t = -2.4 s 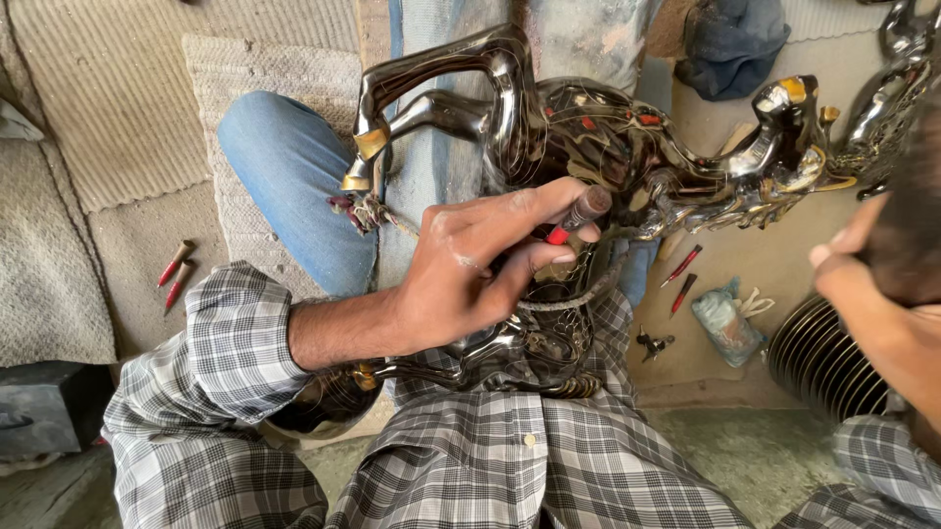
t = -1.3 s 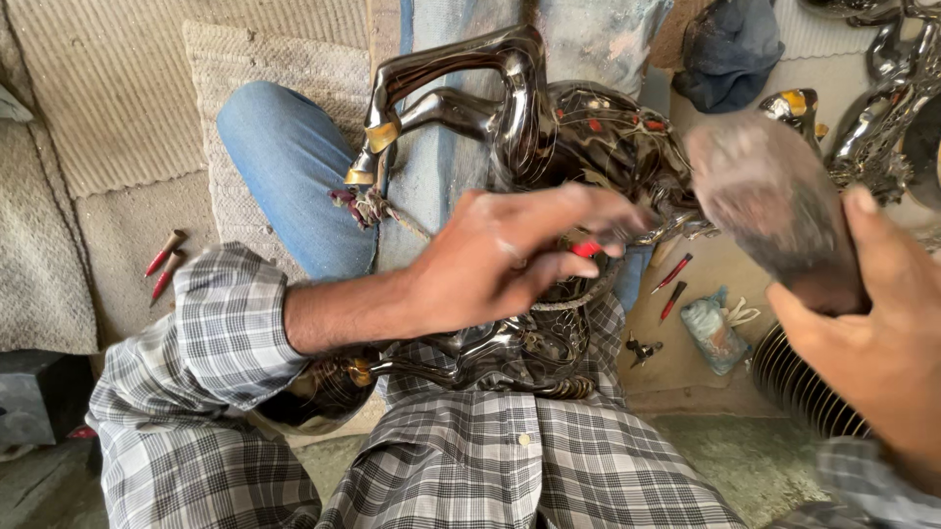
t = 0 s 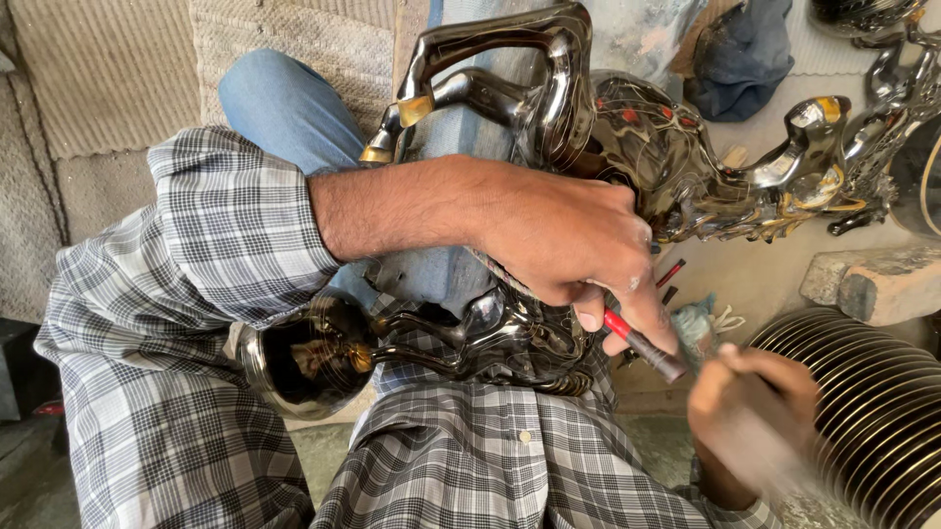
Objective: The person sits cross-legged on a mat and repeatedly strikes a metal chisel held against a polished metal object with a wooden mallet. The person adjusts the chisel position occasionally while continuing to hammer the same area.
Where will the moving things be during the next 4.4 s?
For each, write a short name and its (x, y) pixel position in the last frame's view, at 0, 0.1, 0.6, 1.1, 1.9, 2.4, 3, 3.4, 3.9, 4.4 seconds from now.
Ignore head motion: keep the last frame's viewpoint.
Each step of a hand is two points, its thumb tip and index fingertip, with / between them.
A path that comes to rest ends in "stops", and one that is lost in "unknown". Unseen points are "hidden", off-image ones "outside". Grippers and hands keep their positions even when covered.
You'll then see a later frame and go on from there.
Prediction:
red-banded metal chisel: (638, 342) (634, 346) (615, 368) (626, 343) (637, 279) (636, 291) (565, 215) (529, 198) (505, 172) (532, 182)
dark wooden mallet: (757, 429) (759, 448) (728, 458) (794, 458) (841, 320) (880, 362) (794, 190) (709, 138) (715, 48) (724, 146)
left hand: (599, 333)/(689, 371) (589, 327)/(679, 378) (575, 342)/(627, 405) (585, 322)/(669, 363) (568, 259)/(670, 256) (574, 256)/(669, 260) (542, 240)/(564, 182) (541, 230)/(531, 179) (532, 211)/(507, 155) (543, 215)/(535, 158)
right hand: (710, 360)/(763, 395) (718, 358)/(772, 385) (702, 402)/(726, 370) (747, 358)/(780, 379) (782, 316)/(916, 335) (759, 314)/(797, 325) (834, 279)/(828, 218) (802, 198)/(749, 105) (814, 152)/(750, 78) (846, 193)/(792, 118)

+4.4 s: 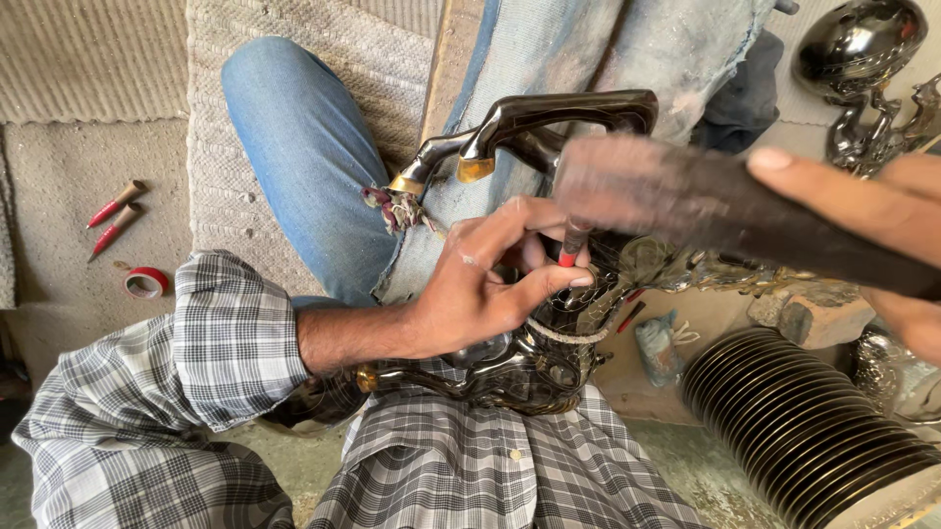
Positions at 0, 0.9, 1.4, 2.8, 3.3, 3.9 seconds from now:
red-banded metal chisel: (572, 244) (624, 271) (657, 326) hidden (613, 312) (658, 269)
dark wooden mallet: (735, 209) (897, 261) (879, 329) (829, 313) (804, 317) (833, 315)
left hand: (578, 278)/(578, 221) (592, 292)/(628, 249) (595, 295)/(684, 304) outside (613, 334)/(642, 321) (627, 286)/(680, 243)
right hand: (840, 276)/(802, 195) (840, 330)/(857, 314) (833, 372)/(838, 349) (747, 343)/(823, 314) (716, 347)/(810, 313) (745, 335)/(845, 307)

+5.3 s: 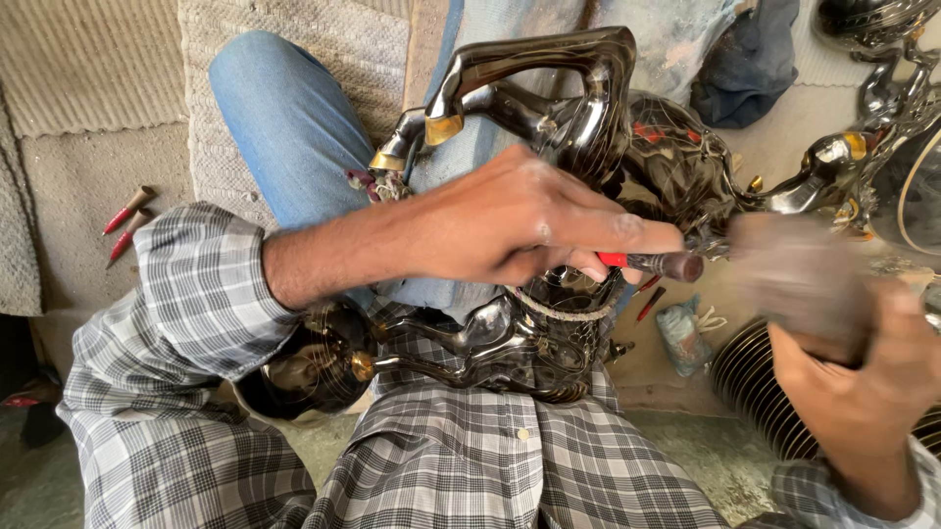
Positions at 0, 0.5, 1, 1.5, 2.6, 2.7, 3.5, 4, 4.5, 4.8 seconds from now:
red-banded metal chisel: (647, 263) (647, 247) (680, 300) (658, 318) (568, 165) (567, 165) (601, 163) (624, 165) (688, 244) (706, 268)
dark wooden mallet: (806, 287) (904, 284) (831, 320) (786, 379) (808, 177) (815, 154) (753, 160) (791, 152) (872, 255) (837, 343)
left hand: (556, 240)/(678, 238) (579, 242)/(662, 216) (613, 282)/(733, 290) (599, 292)/(714, 308) (584, 208)/(566, 138) (583, 205)/(563, 142) (595, 204)/(602, 132) (601, 203)/(631, 139) (609, 232)/(702, 216) (630, 233)/(749, 244)
right hand: (797, 318)/(838, 312) (800, 298)/(846, 243) (770, 326)/(882, 320) (790, 337)/(877, 368) (821, 244)/(860, 179) (827, 231)/(849, 162) (840, 232)/(812, 163) (825, 241)/(844, 202) (785, 303)/(853, 262) (747, 341)/(840, 330)

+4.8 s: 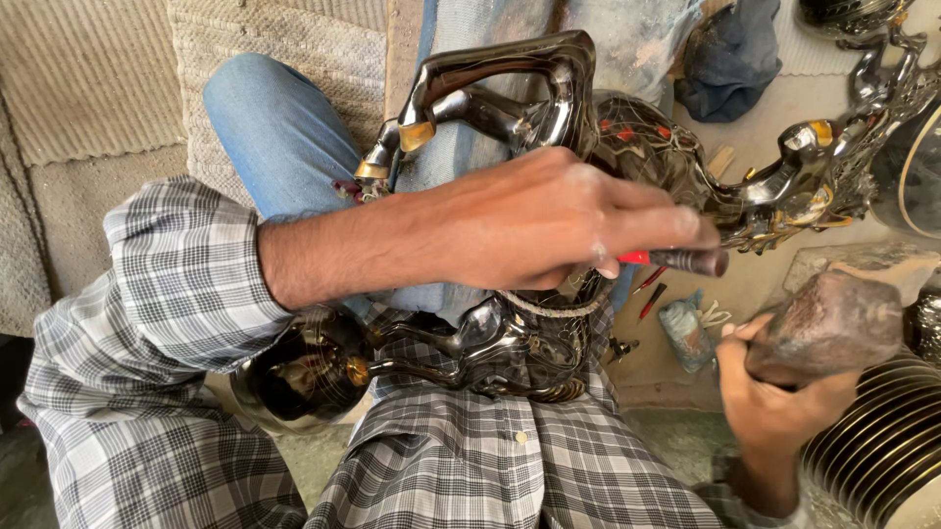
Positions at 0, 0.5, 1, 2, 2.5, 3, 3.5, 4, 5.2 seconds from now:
red-banded metal chisel: (669, 259) (657, 300) (645, 321) (654, 333) (667, 323) (677, 219) (603, 192) (589, 180) (658, 254)
dark wooden mallet: (823, 329) (843, 437) (767, 407) (819, 456) (811, 454) (769, 350) (822, 228) hidden (846, 285)
left hand: (594, 228)/(706, 231) (609, 253)/(716, 284) (606, 281)/(699, 315) (625, 314)/(679, 348) (642, 303)/(702, 334) (646, 232)/(703, 202) (572, 214)/(590, 170) (570, 215)/(584, 154) (565, 232)/(678, 226)
right hand: (734, 332)/(824, 315) (787, 375)/(881, 410) (762, 354)/(807, 373) (739, 367)/(784, 391) (730, 361)/(759, 357) (720, 329)/(824, 344) (802, 253)/(866, 227) (778, 214)/(795, 156) (750, 303)/(805, 265)

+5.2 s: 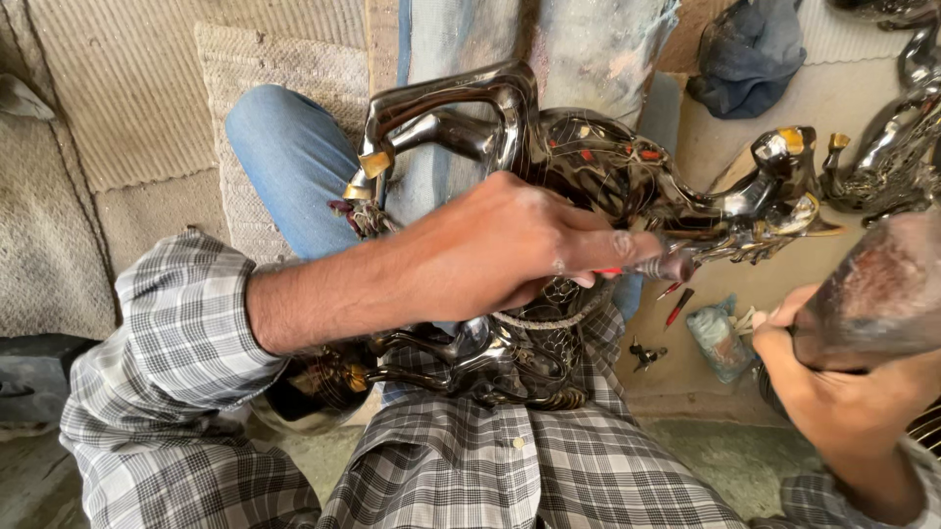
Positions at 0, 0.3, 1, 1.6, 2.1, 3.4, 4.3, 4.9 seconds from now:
red-banded metal chisel: (644, 267) (635, 286) (595, 213) (572, 211) (579, 219) (609, 233) (564, 214) (531, 201)
dark wooden mallet: (875, 294) (733, 308) (890, 263) (702, 189) (712, 196) (737, 224) (669, 268) (773, 315)
left hand: (550, 246)/(663, 238) (564, 248)/(678, 255) (571, 247)/(611, 171) (555, 245)/(568, 176) (559, 236)/(584, 195) (563, 259)/(617, 201) outside (538, 227)/(544, 181)
right hand: (769, 313)/(824, 273) (742, 322)/(809, 311) (789, 276)/(818, 270) (774, 255)/(762, 151) (799, 277)/(833, 238) (784, 286)/(807, 232) (643, 277)/(697, 254) (745, 330)/(816, 262)

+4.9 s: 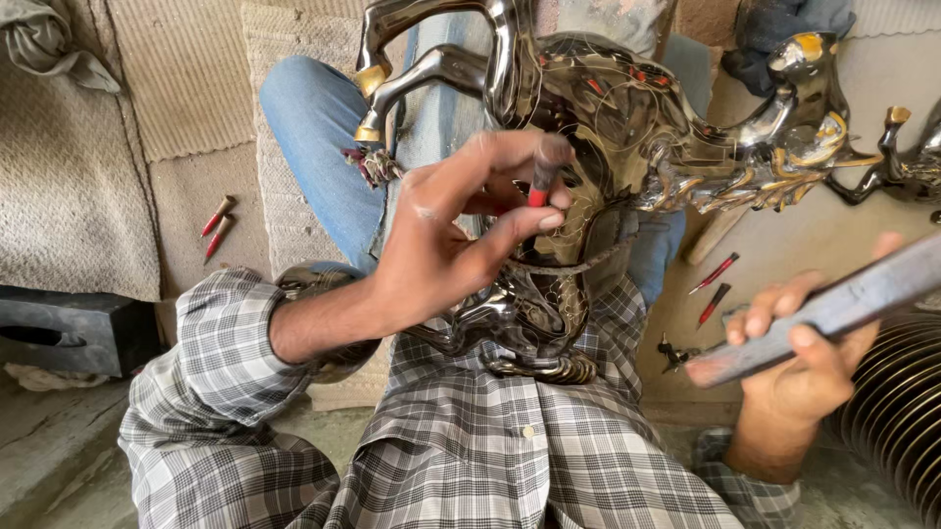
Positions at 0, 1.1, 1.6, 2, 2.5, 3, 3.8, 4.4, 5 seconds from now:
red-banded metal chisel: (544, 176) (571, 205) (603, 208) (636, 249) (653, 280) (644, 300) (638, 228) (606, 192) (540, 211)
dark wooden mallet: (823, 313) (788, 161) (751, 195) (750, 270) (841, 332) (730, 323) (848, 325) (762, 161) (709, 178)
left hand: (551, 206)/(558, 154) (566, 225)/(584, 162) (571, 230)/(618, 171) (574, 252)/(676, 223) (580, 266)/(700, 263) (595, 305)/(692, 307) (583, 240)/(667, 197) (564, 219)/(610, 155) (544, 227)/(541, 165)
right hand: (790, 329)/(879, 254) (818, 271)/(856, 217) (788, 268)/(801, 211) (741, 313)/(821, 286) (714, 310)/(817, 295) (710, 310)/(779, 332) (780, 308)/(889, 282) (795, 251)/(808, 156) (838, 245)/(785, 158)

